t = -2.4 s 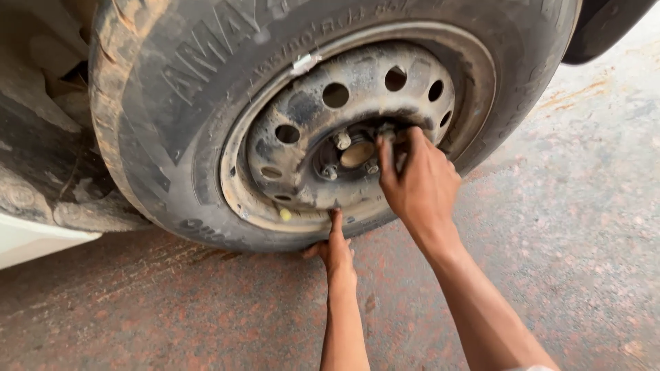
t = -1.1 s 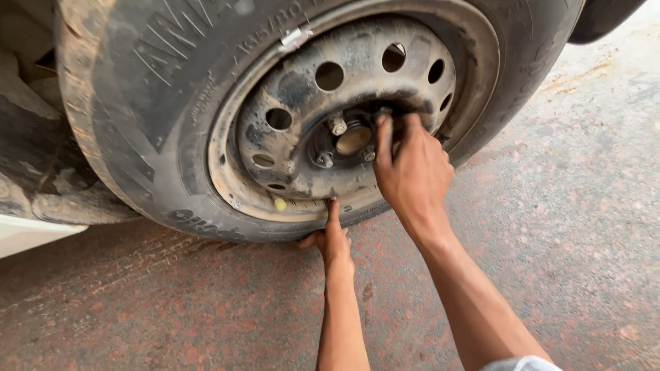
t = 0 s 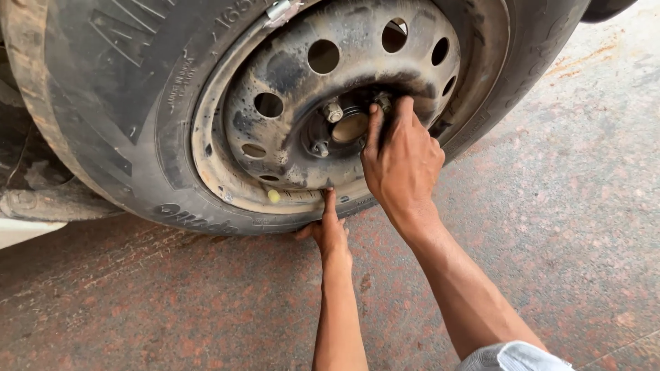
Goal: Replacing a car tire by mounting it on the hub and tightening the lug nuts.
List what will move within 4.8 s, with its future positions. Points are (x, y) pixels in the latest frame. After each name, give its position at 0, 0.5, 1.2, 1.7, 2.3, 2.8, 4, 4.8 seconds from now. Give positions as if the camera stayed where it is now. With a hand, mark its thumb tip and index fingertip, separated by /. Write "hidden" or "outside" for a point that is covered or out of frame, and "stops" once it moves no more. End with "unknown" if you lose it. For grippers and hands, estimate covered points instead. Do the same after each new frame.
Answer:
steel lug nut: (383, 102) (402, 99) stops
steel lug nut: hidden hidden hidden (367, 142) (348, 142) (347, 137) (347, 136) (342, 133)
left hand: (334, 186)/(295, 223) (319, 178)/(282, 225) (314, 184)/(293, 195) (348, 176)/(309, 223) (345, 173)/(335, 190) (344, 179)/(357, 180) (345, 177)/(350, 177) (340, 176)/(351, 171)
right hand: (375, 105)/(394, 116) (380, 111)/(392, 103) (579, 296)/(583, 294) (360, 156)/(368, 135) (337, 151)/(352, 144) (363, 132)/(343, 162) (356, 128)/(334, 153) (352, 133)/(335, 156)

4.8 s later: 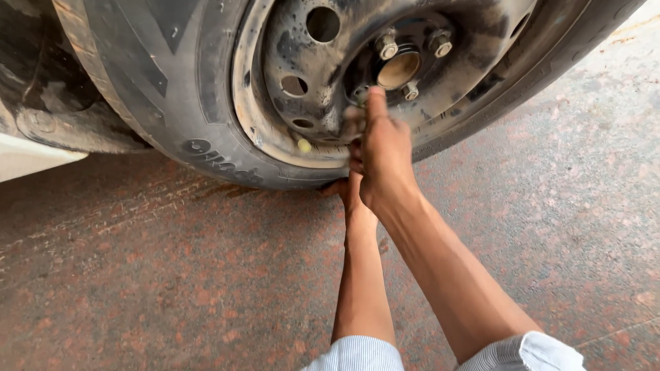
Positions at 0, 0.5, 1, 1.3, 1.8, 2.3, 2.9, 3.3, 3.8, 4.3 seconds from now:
steel lug nut: (363, 97) (362, 97) (356, 97) (359, 97) (358, 94) (354, 92) (367, 93) (360, 93) (344, 92) (344, 92)
steel lug nut: (410, 92) (410, 92) (410, 92) (410, 92) (410, 92) (410, 92) (410, 92) (410, 92) (393, 79) hidden
left hand: (357, 149)/(369, 146) (359, 149)/(365, 155) (379, 161)/(367, 157) (366, 153)/(364, 155) (371, 162)/(355, 154) (356, 185)/(334, 179) (339, 182)/(312, 187) (360, 152)/(325, 173) (360, 139)/(315, 184) (365, 140)/(317, 191)
right hand: (374, 95)/(353, 122) (375, 93)/(356, 118) (369, 94)/(348, 118) (378, 90)/(346, 121) (373, 87)/(355, 118) (364, 85)/(371, 100) (361, 92)/(378, 103) (352, 96)/(373, 111) (411, 75)/(398, 103) (408, 76)/(403, 98)

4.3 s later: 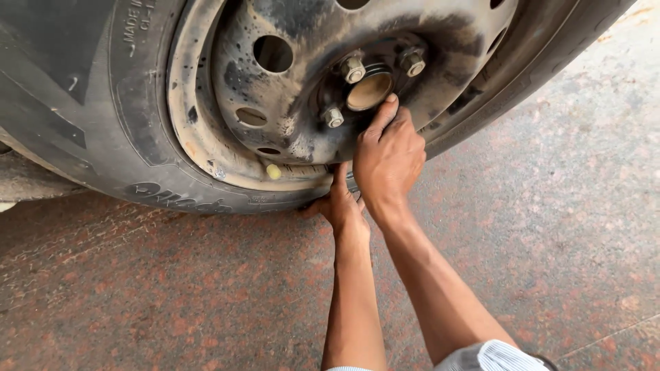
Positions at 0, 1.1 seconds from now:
left hand: (348, 157)/(301, 208) (347, 165)/(336, 183)
right hand: (388, 97)/(384, 117) (342, 86)/(372, 77)

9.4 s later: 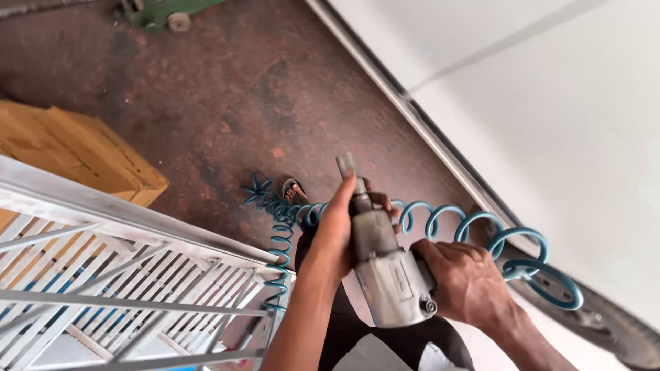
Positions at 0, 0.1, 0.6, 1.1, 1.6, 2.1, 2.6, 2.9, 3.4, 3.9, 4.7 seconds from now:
silver pneumatic impact wrench: (387, 266) (399, 281) outside outside outside outside (564, 370) (563, 370) outside outside outside
teal coiled air hose: (443, 223) (455, 223) outside outside outside outside outside outside outside outside outside
left hand: (351, 173)/(369, 188) (393, 193)/(398, 206) (587, 328)/(579, 334) outside outside (606, 363)/(595, 364) (603, 353)/(592, 355) (603, 351)/(591, 351) (603, 353)/(589, 357) (633, 365)/(619, 363) (635, 367)/(618, 362)
right hand: (427, 283)/(418, 252) (445, 295)/(429, 267) outside outside outside outside outside outside outside outside outside

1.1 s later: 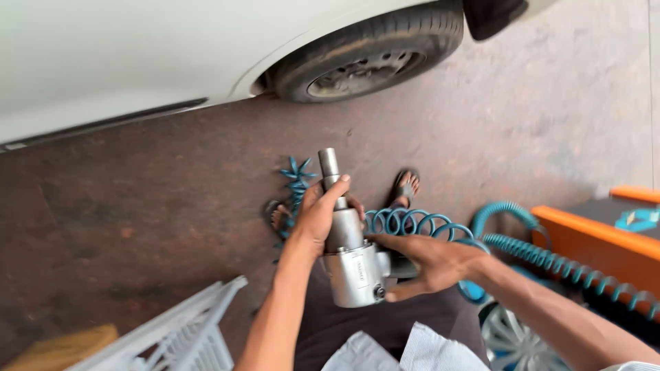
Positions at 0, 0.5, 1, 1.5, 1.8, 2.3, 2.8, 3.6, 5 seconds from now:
silver pneumatic impact wrench: (351, 253) (431, 180) (425, 147) (425, 136) (424, 137) (427, 142) (431, 138) (430, 140) (434, 133)
teal coiled air hose: (423, 224) (511, 165) (441, 185) (444, 184) (443, 183) (445, 187) (447, 181) stops
left hand: (348, 170)/(349, 186) (421, 132)/(424, 143) (421, 107)/(422, 113) (419, 98)/(421, 107) (418, 98)/(418, 104) (419, 99)/(420, 110) (425, 90)/(425, 97) (427, 90)/(424, 96) (426, 87)/(422, 92)
right hand: (393, 294)/(370, 229) (452, 201)/(445, 176) (445, 160)/(442, 140) (443, 150)/(443, 132) (445, 147)/(442, 134) (447, 150)/(442, 132) (447, 152)/(442, 132) (447, 152)/(440, 135) (453, 146)/(444, 124)

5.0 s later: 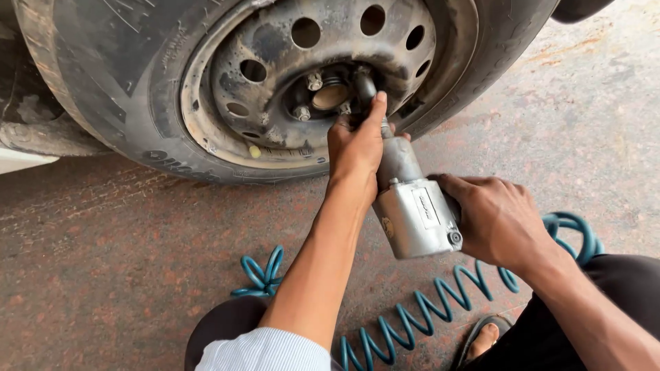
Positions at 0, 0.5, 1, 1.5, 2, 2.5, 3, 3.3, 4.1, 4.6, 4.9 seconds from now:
silver pneumatic impact wrench: (407, 191) (408, 189) (406, 188) (408, 185) (371, 184) (364, 190) (365, 190) (366, 188) (386, 190) (380, 185) (387, 185)
teal coiled air hose: (433, 301) (434, 308) (433, 308) (430, 315) (425, 308) (419, 307) (421, 307) (420, 306) (419, 296) (418, 296) (428, 299)
left hand: (380, 92)/(383, 109) (370, 90)/(384, 107) (379, 85)/(383, 105) (382, 83)/(378, 98) (346, 103)/(349, 116) (338, 95)/(349, 115) (349, 95)/(353, 118) (354, 94)/(357, 116) (351, 98)/(362, 124) (349, 88)/(357, 112) (350, 92)/(365, 118)
right hand: (452, 225)/(431, 176) (455, 218)/(445, 185) (454, 220)/(443, 185) (452, 214)/(443, 182) (405, 224)/(402, 183) (400, 223)/(404, 193) (404, 223)/(402, 192) (406, 220)/(404, 192) (435, 221)/(426, 182) (427, 219)/(422, 184) (435, 212)/(427, 178)

